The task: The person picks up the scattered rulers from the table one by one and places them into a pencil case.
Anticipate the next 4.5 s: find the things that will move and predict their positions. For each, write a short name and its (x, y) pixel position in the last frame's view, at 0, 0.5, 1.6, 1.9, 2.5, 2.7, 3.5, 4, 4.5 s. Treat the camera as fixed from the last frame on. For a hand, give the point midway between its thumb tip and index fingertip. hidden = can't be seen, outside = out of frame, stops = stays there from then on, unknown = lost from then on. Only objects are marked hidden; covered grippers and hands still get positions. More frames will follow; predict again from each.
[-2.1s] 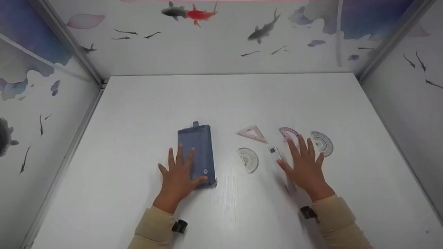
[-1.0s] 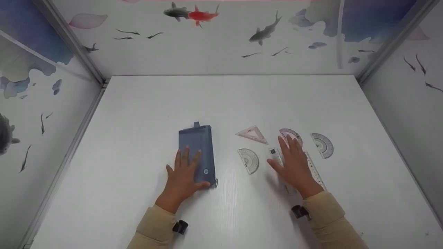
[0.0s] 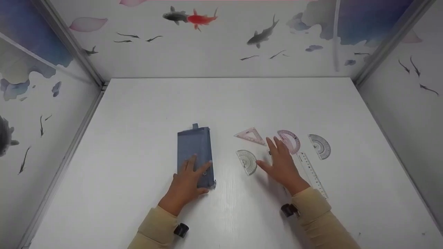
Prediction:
right hand: (266, 150) (261, 151) (252, 157) unknown

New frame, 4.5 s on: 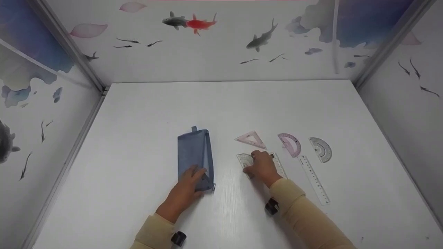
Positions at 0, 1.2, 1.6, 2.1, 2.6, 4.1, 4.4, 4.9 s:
clear protractor: (246, 162) (247, 162) (247, 162) (245, 158) (238, 155) (218, 156) (214, 156) (209, 158)
right hand: (251, 163) (254, 161) (255, 160) (252, 156) (245, 153) (224, 153) (220, 154) (218, 154)

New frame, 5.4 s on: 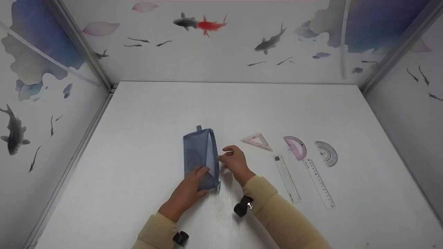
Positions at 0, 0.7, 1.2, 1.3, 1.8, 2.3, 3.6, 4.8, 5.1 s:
right hand: (224, 154) (227, 154) (233, 153) (235, 153) (240, 151) (244, 150) (255, 155) (275, 162) (278, 164)

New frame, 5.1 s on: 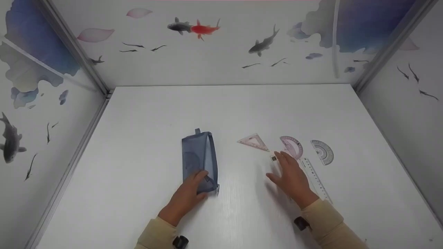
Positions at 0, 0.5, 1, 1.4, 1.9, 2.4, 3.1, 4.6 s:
clear straight ruler with dark square label: (275, 160) (275, 160) (275, 160) (275, 160) (275, 160) (275, 160) (281, 175) (281, 173)
right hand: (275, 164) (278, 166) (282, 170) (285, 172) (288, 173) (288, 174) (290, 177) (289, 178)

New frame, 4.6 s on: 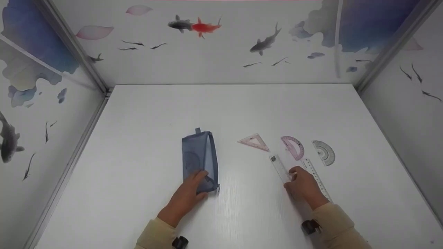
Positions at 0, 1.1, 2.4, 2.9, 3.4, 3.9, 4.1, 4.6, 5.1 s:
clear straight ruler with dark square label: (285, 177) (284, 173) (271, 164) (264, 161) (258, 160) (251, 159) (247, 159) (237, 159) (230, 159)
right hand: (290, 179) (288, 176) (274, 165) (267, 162) (261, 161) (254, 159) (250, 159) (241, 159) (233, 159)

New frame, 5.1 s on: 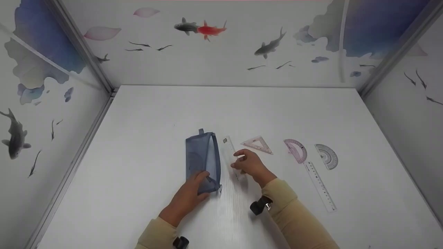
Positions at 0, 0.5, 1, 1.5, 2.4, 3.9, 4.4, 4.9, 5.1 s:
clear straight ruler with dark square label: (233, 160) (226, 160) (221, 161) (218, 161) (212, 160) hidden hidden hidden hidden
right hand: (236, 161) (229, 161) (225, 161) (223, 161) (220, 160) (236, 152) (240, 156) (245, 157) (247, 158)

